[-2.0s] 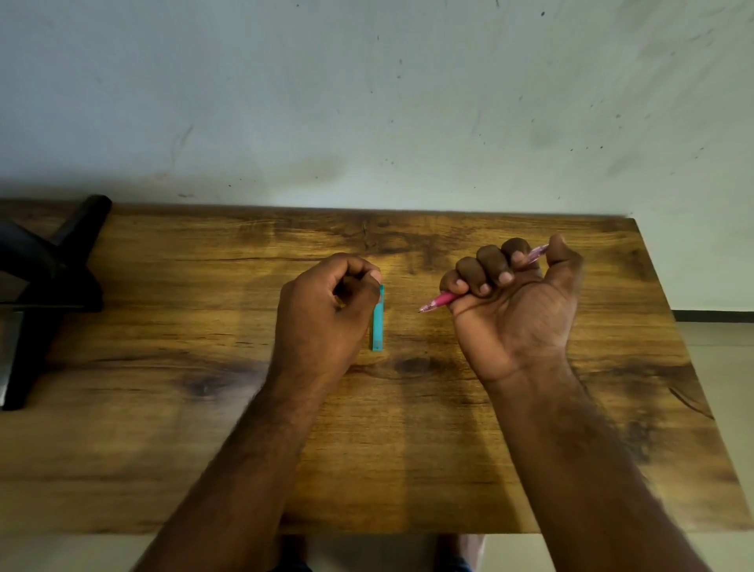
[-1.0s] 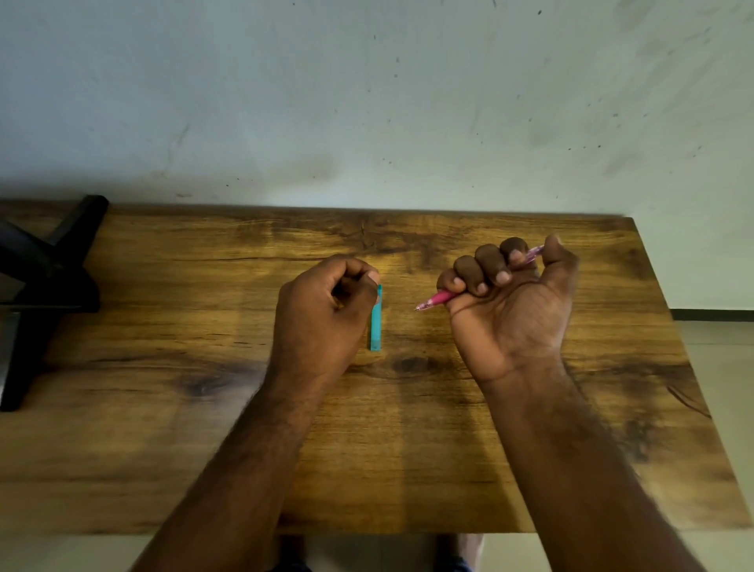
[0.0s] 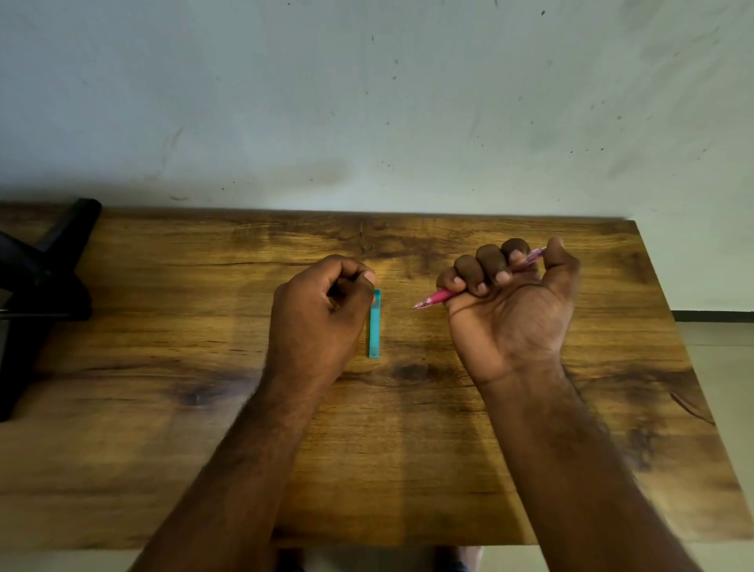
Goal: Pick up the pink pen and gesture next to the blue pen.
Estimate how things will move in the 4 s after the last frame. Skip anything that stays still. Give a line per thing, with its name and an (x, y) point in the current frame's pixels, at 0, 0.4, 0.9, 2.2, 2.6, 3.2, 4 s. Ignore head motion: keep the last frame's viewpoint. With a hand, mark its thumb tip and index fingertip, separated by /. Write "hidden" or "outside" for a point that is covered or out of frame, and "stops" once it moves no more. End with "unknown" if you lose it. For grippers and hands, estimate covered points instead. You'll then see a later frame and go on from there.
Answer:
right hand: (547, 236)/(514, 262) (551, 228)/(514, 255) (548, 230)/(517, 254) (561, 239)/(524, 266) (557, 237)/(514, 252) (532, 268)/(515, 258) (549, 243)/(526, 269)

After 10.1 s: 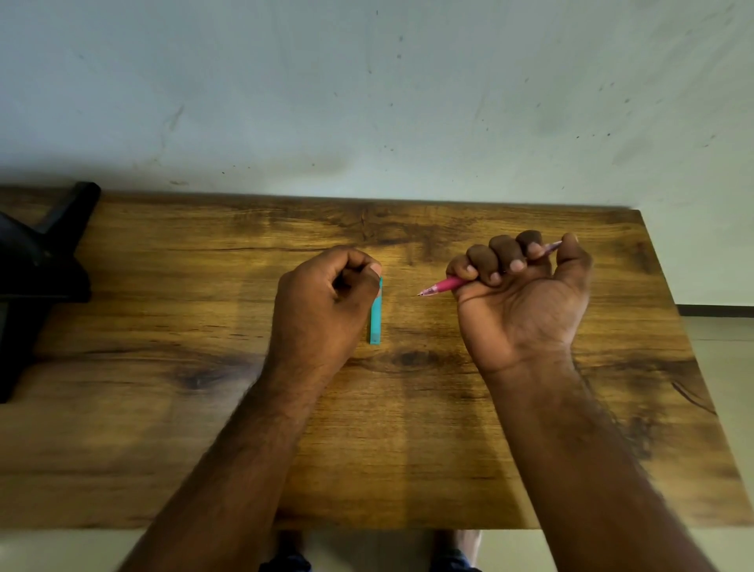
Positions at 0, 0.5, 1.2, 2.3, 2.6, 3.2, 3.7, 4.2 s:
pink pen: (491, 268) (490, 269) (491, 268) (491, 266) (506, 260) (493, 267) (495, 267) (497, 262)
left hand: (372, 263)/(373, 266) (373, 262)/(375, 266) (373, 264)/(374, 266) (364, 255)/(358, 237) (373, 260)/(362, 225) (360, 256)/(351, 225) (358, 255)/(352, 230) (408, 289)/(366, 225)
right hand: (558, 231)/(530, 254) (554, 234)/(532, 256) (555, 231)/(531, 257) (557, 227)/(531, 252) (577, 220)/(547, 246) (565, 228)/(538, 253) (561, 225)/(539, 251) (564, 226)/(547, 249)

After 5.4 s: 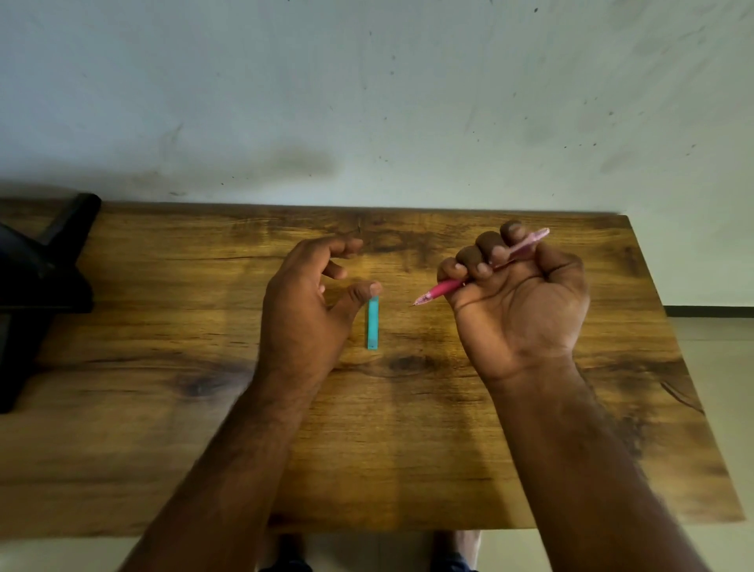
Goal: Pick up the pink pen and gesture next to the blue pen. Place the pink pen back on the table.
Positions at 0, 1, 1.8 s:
pink pen: (483, 267) (421, 315) (421, 316)
left hand: (375, 283)/(355, 242) (375, 310)/(370, 283) (371, 295)/(359, 266)
right hand: (529, 240)/(510, 235) (417, 294)/(421, 286) (429, 279)/(433, 273)

